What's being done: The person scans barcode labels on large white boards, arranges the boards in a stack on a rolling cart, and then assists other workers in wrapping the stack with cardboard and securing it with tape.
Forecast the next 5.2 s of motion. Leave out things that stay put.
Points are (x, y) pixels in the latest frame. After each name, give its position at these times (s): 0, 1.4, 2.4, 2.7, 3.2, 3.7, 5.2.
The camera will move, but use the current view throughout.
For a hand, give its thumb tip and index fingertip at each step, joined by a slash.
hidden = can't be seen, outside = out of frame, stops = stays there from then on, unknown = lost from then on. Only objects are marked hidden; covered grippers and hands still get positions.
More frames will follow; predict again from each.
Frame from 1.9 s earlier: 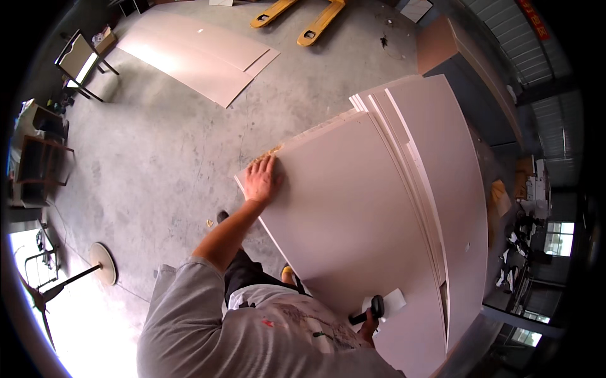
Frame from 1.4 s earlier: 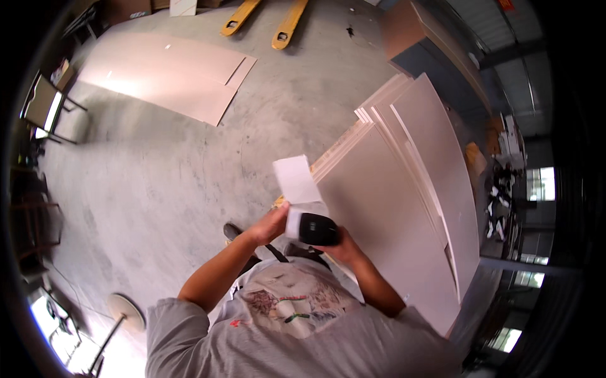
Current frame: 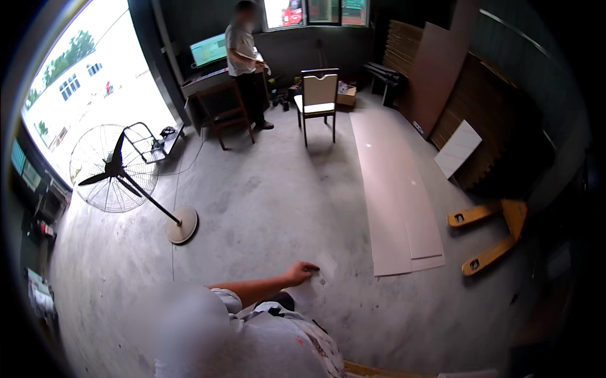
black handheld barcode scanner: hidden (382, 215) (343, 377) outside outside (525, 344) outside
white paper label: hidden (365, 196) (417, 323) (428, 361) hidden (550, 332) hidden
white label with printed QR code: hidden (315, 102) (445, 233) (473, 265) (528, 315) (558, 321) hidden
left hand: (309, 277)/(319, 269) (308, 109)/(311, 103) (430, 222)/(459, 219) (465, 257)/(486, 256) (525, 305)/(533, 312) (548, 328)/(556, 321) unknown
right hand: outside (369, 200)/(376, 201) (363, 360)/(359, 365) (419, 366)/(414, 369) outside (540, 338)/(542, 337) unknown

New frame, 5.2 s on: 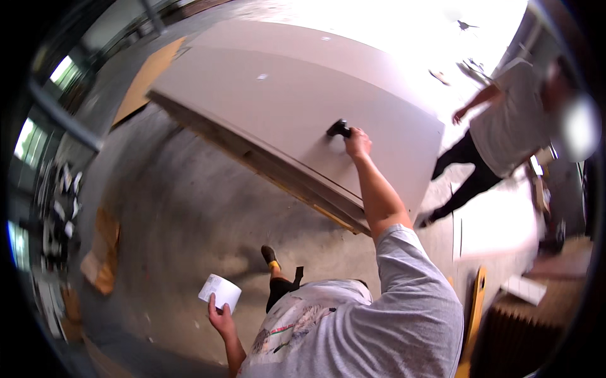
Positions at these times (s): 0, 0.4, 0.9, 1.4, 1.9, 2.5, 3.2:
black handheld barcode scanner: (340, 129) (332, 131) (400, 95) stops
white label with printed QR code: (217, 291) (222, 200) (373, 299) outside outside outside hidden
left hand: (226, 306)/(214, 296) (218, 216)/(215, 191) (344, 288)/(380, 280) (387, 365)/(419, 364) outside (287, 361)/(294, 360) (284, 308)/(293, 301)
right hand: (345, 137)/(348, 131) (328, 150)/(341, 138) (350, 309)/(356, 300) outside outside outside outside

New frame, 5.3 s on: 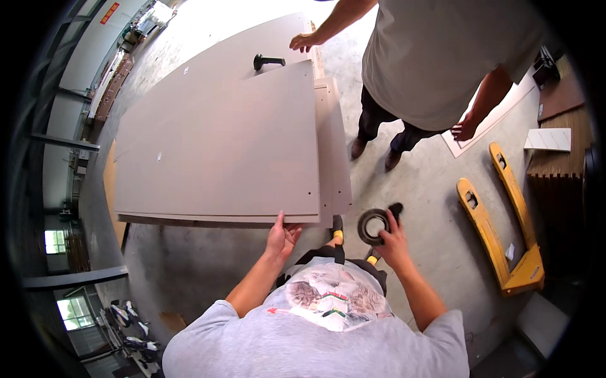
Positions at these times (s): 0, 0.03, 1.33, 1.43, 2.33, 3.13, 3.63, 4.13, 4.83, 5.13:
black tape roll with cutter: (376, 226) (383, 228) (404, 277) (401, 280) (406, 276) (423, 308) outside outside hidden hidden
long narrow white boards: (213, 151) (214, 150) (234, 126) (227, 130) (152, 116) (227, 132) hidden hidden (200, 165) (200, 165)
left hand: (280, 212)/(293, 212) (282, 213)/(294, 212) (294, 219)/(302, 203) (297, 224)/(293, 204) (254, 211)/(212, 191) (316, 187)/(300, 182) (331, 175)/(339, 165) (320, 287)/(320, 282) (347, 318)/(346, 309) (414, 279)/(411, 270)
right hand: (378, 245)/(382, 237) (385, 248)/(389, 240) (397, 289)/(403, 286) (392, 291)/(400, 289) (396, 286)/(404, 284) (403, 322)/(415, 317) (350, 377)/outside outside outside (428, 351)/(431, 351)

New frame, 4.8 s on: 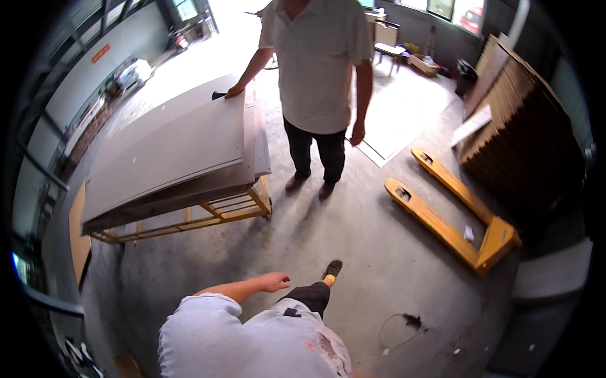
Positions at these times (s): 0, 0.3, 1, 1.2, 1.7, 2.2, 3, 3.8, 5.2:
black handheld barcode scanner: (219, 95) (219, 95) (219, 95) (219, 95) (219, 95) (220, 101) (219, 129) (227, 122) (227, 122)
left hand: (289, 286)/(287, 281) (347, 234)/(344, 231) (401, 150)/(397, 151) (371, 123)/(366, 120) (259, 78)/(248, 76) (229, 105)/(228, 106) (230, 127)/(228, 129) (255, 85)/(261, 89) (205, 99)/(207, 102)
right hand: outside (407, 331)/(412, 332) (450, 193)/(451, 195) (434, 147)/(436, 148) (388, 89)/(389, 90) (330, 53)/(330, 53) (263, 58)/(265, 57) (200, 83)/(199, 85) (140, 126)/(135, 130)

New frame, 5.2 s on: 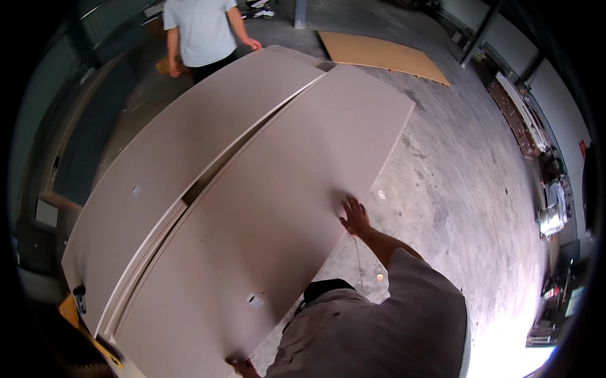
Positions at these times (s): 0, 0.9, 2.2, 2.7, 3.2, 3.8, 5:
pair of long wide white boards: (270, 213) (270, 213) (360, 153) (366, 146) (371, 145) (355, 147) (362, 142)
left hand: (228, 356)/(238, 354) (379, 196)/(377, 198) (425, 145)/(424, 143) (427, 145)/(428, 152) (426, 141)/(431, 153) (424, 143)/(426, 152) (426, 144)/(420, 150)
right hand: (340, 218)/(345, 200) (357, 107)/(355, 96) (359, 87)/(355, 84) (362, 89)/(361, 90) (362, 84)/(361, 86) (362, 85)/(362, 87) (360, 92)/(359, 97)

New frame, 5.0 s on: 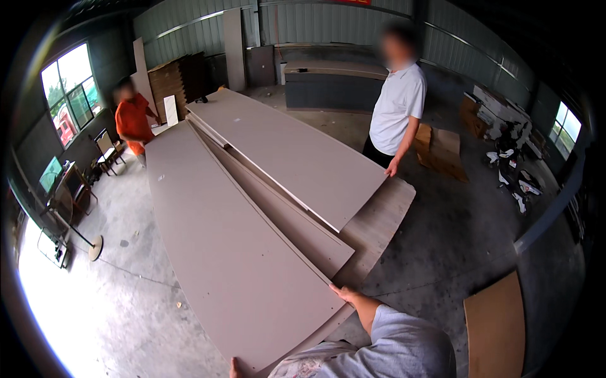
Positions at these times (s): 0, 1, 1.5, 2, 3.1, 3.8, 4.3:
pair of long wide white boards: (223, 241) (209, 233) (196, 243) (188, 247) (122, 263) (89, 223) (89, 186)
left hand: (237, 356)/(242, 355) (236, 358)/(247, 364) (217, 372)/(228, 377) (206, 377)/outside (130, 367)/(143, 375) (79, 292)/(88, 300) (72, 232)/(78, 240)
right hand: (330, 285)/(339, 294) (336, 284)/(349, 289) (321, 305)/(333, 312) (316, 311)/(326, 321) (242, 343)/(259, 345) (114, 296)/(125, 307) (87, 243)/(90, 253)

